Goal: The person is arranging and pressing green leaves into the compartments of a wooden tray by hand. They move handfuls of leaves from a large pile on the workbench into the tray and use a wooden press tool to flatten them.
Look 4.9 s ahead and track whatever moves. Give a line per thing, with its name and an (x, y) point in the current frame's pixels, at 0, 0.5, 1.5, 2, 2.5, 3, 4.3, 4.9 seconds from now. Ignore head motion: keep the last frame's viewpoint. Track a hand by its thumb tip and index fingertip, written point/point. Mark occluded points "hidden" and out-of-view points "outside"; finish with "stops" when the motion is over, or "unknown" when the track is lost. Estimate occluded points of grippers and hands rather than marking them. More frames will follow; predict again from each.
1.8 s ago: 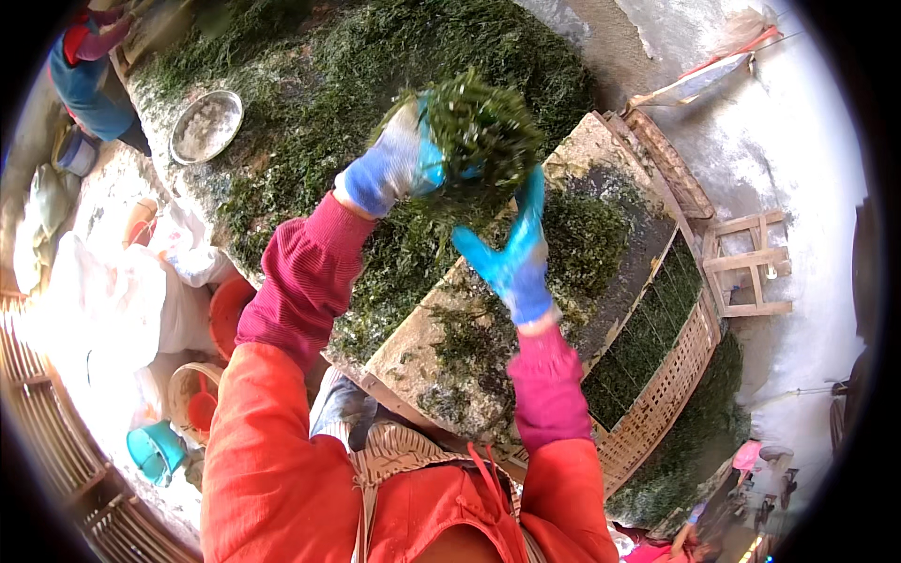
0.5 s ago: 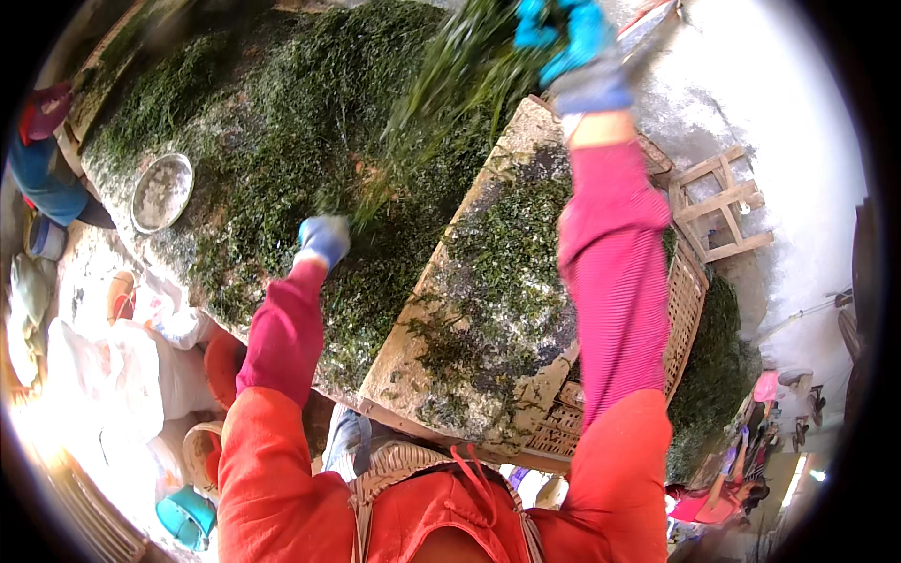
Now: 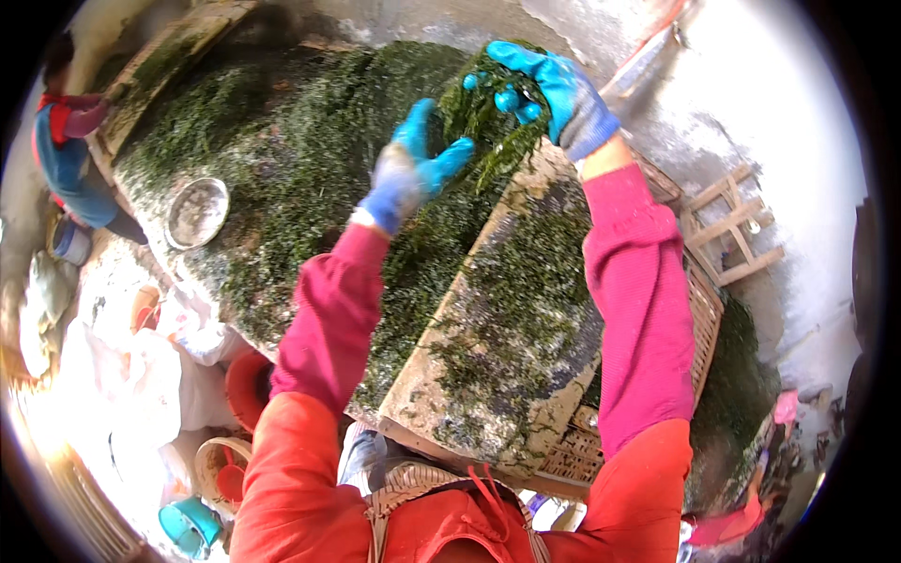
handful of green leaves: (493, 110) (575, 43) (562, 421) (572, 440) (578, 446) hidden (571, 442) (567, 437)
left hand: (464, 153)/(442, 116) (368, 270)/(361, 259) (550, 380)/(554, 385) (549, 420)/(567, 382) (543, 449)/(549, 429) (539, 454)/(554, 435) (549, 434)/(570, 426) (543, 454)/(549, 436)
right hand: (509, 49)/(489, 55) (634, 9)/outside (576, 441)/(573, 430) (590, 453)/(587, 433) (575, 458)/(589, 444) (607, 360)/(620, 343) (577, 446)/(569, 438) (569, 459)/(568, 445)

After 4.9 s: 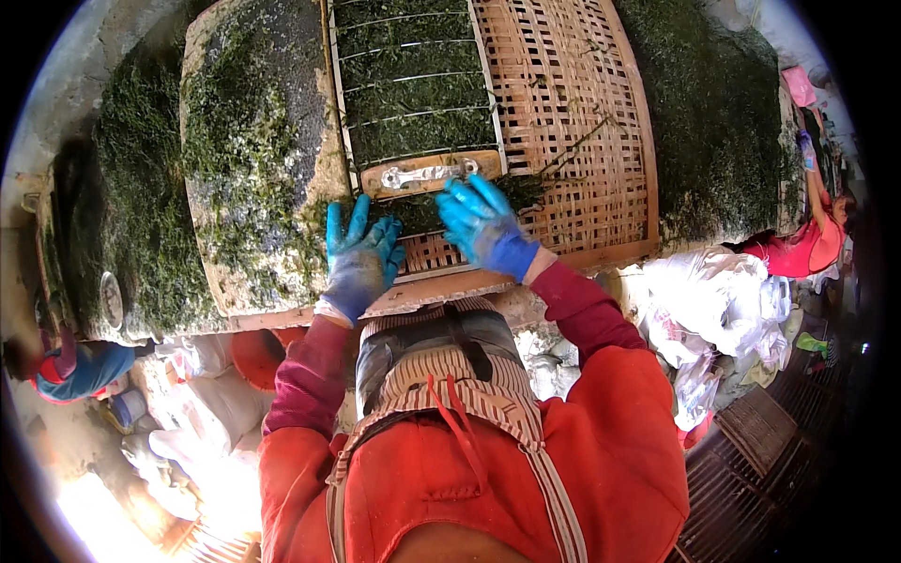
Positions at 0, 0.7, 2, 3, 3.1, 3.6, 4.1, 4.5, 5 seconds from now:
handful of green leaves: (420, 213) (441, 209) (433, 213) (449, 210) (450, 209) (420, 211) (443, 209) stops
left hand: (399, 250)/(396, 225) (336, 227)/(326, 215) (447, 249)/(432, 212) (437, 256)/(429, 211) (435, 254)/(427, 209) (497, 245)/(488, 205) (454, 229)/(451, 210) (481, 246)/(477, 207) (407, 247)/(387, 205)
right hand: (449, 236)/(428, 220) (397, 256)/(381, 238) (460, 225)/(445, 209) (488, 221)/(474, 204) (497, 225)/(488, 207) (518, 210)/(507, 169) (522, 186)/(507, 167) (512, 220)/(512, 206) (528, 193)/(538, 161)

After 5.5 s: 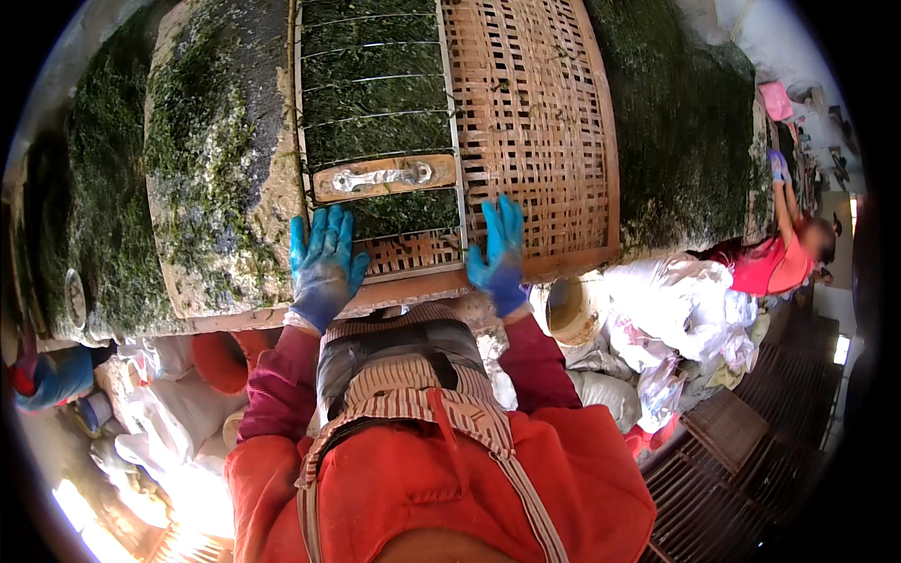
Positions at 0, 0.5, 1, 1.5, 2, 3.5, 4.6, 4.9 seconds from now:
wooden press with metal handle: (383, 176) (383, 176) (383, 176) (383, 176) (393, 218) stops
handful of green leaves: hidden hidden hidden hidden hidden (139, 176) (37, 199) (46, 159)
left hand: (363, 256)/(347, 213) (362, 254)/(347, 212) (365, 249)/(342, 209) (356, 191)/(350, 164) (372, 218)/(371, 214) (147, 196)/(147, 169) (152, 217)/(140, 196) (145, 216)/(143, 194)
right hand: (466, 243)/(480, 202) (457, 213)/(454, 205) (478, 195)/(489, 168) (436, 230)/(435, 212) (398, 284)/(392, 254) (388, 281)/(379, 259) unknown

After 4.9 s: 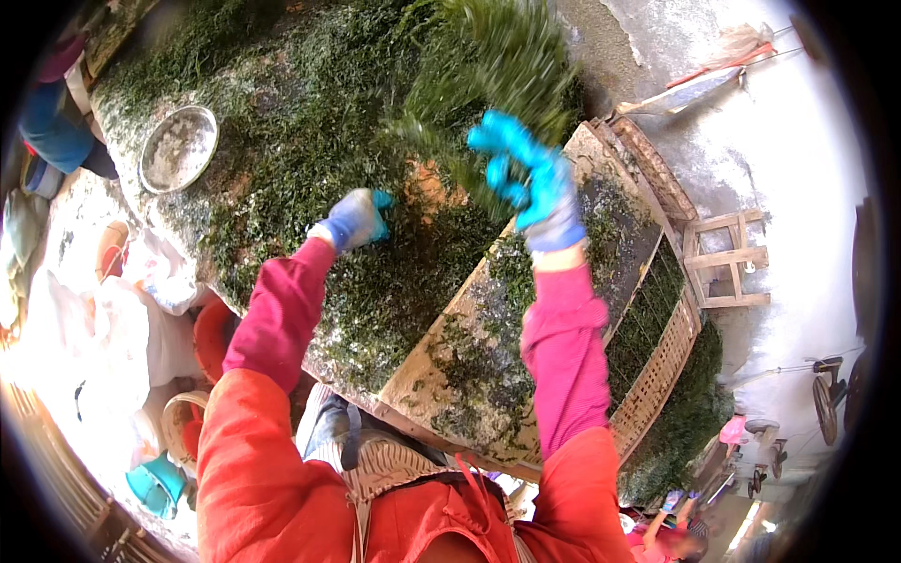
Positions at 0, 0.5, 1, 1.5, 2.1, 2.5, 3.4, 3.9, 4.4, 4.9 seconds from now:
handful of green leaves: (486, 77) (454, 163) (453, 186) (547, 157) (696, 293) (510, 462) (551, 456) (537, 446) stops
left hand: (376, 229)/(390, 203) (438, 169)/(466, 129) (358, 204)/(339, 143) (450, 188)/(447, 189) (413, 284)/(421, 232) (505, 427)/(515, 424) (515, 430)/(548, 402) (506, 459)/(513, 444) (512, 474)/(528, 460) (509, 469)/(527, 453)
right hand: (523, 131)/(493, 121) (465, 188)/(448, 173) (460, 187)/(456, 188) (599, 97)/(580, 94) (731, 269)/(706, 247) (501, 475)/(488, 466) (581, 461)/(581, 451) (541, 463)/(545, 455) (520, 291)/(515, 280) (548, 328)/(551, 318)

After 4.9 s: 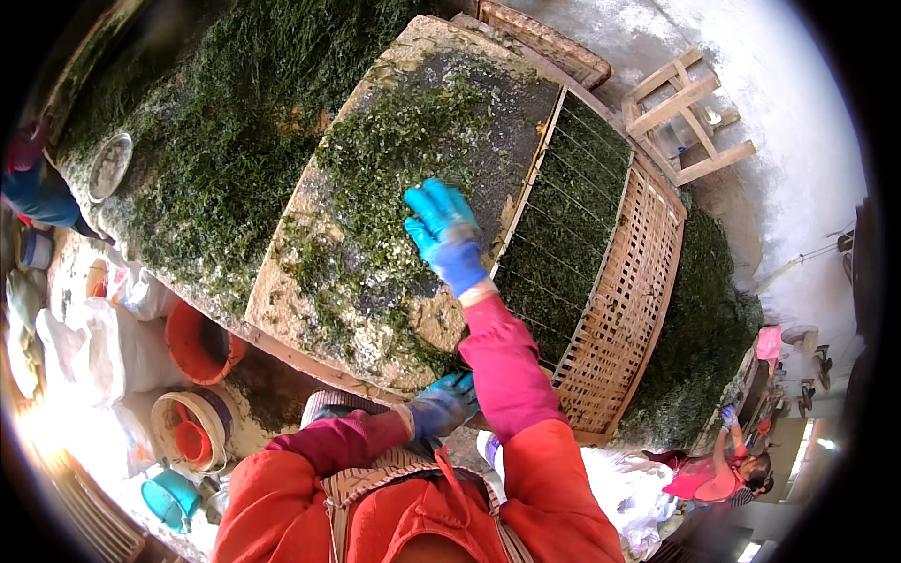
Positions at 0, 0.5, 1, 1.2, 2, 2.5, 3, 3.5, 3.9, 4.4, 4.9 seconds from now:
handful of green leaves: (479, 380) (483, 383) (508, 397) (500, 389) (459, 374) (473, 381) stops
small tuft of green leaves: (429, 194) (537, 296) hidden hidden hidden hidden hidden hidden hidden hidden hidden
left hand: (463, 417)/(482, 394) (455, 409)/(469, 386) (476, 413)/(492, 397) (481, 411)/(490, 389) (502, 415)/(501, 402) (464, 410)/(476, 385) (360, 212)/(358, 184) (462, 307)/(479, 278) (453, 378)/(472, 367) (438, 407)/(450, 376) (515, 397)/(552, 363)
right hand: (422, 214)/(408, 194) (562, 307)/(561, 284) (529, 410)/(529, 396) (506, 404)/(509, 384) (507, 392)/(505, 372) (502, 413)/(505, 396) (492, 411)/(495, 397) (488, 408)/(488, 389) (487, 416)/(490, 398) (449, 399)/(452, 377) (433, 400)/(435, 384)

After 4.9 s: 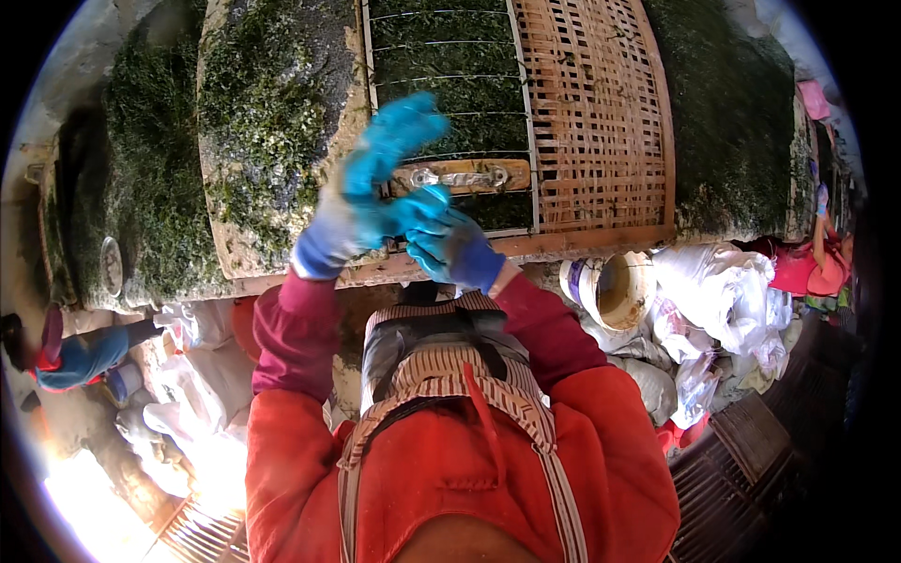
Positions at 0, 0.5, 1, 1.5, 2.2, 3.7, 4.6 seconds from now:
wooden press with metal handle: (459, 177) (459, 177) (459, 177) (459, 177) (459, 177) (470, 214) (297, 23)
left hand: (428, 201)/(438, 135) (449, 252)/(424, 210) (475, 252)/(460, 212) (338, 260)/(328, 238) (419, 218)/(408, 177) (463, 213)/(461, 203) (304, 34)/(308, 23)
right hand: (417, 255)/(411, 238) (463, 255)/(458, 227) (463, 228)/(470, 191) (397, 238)/(390, 219) (497, 236)/(502, 208) (583, 247)/(589, 226) (469, 241)/(455, 221)

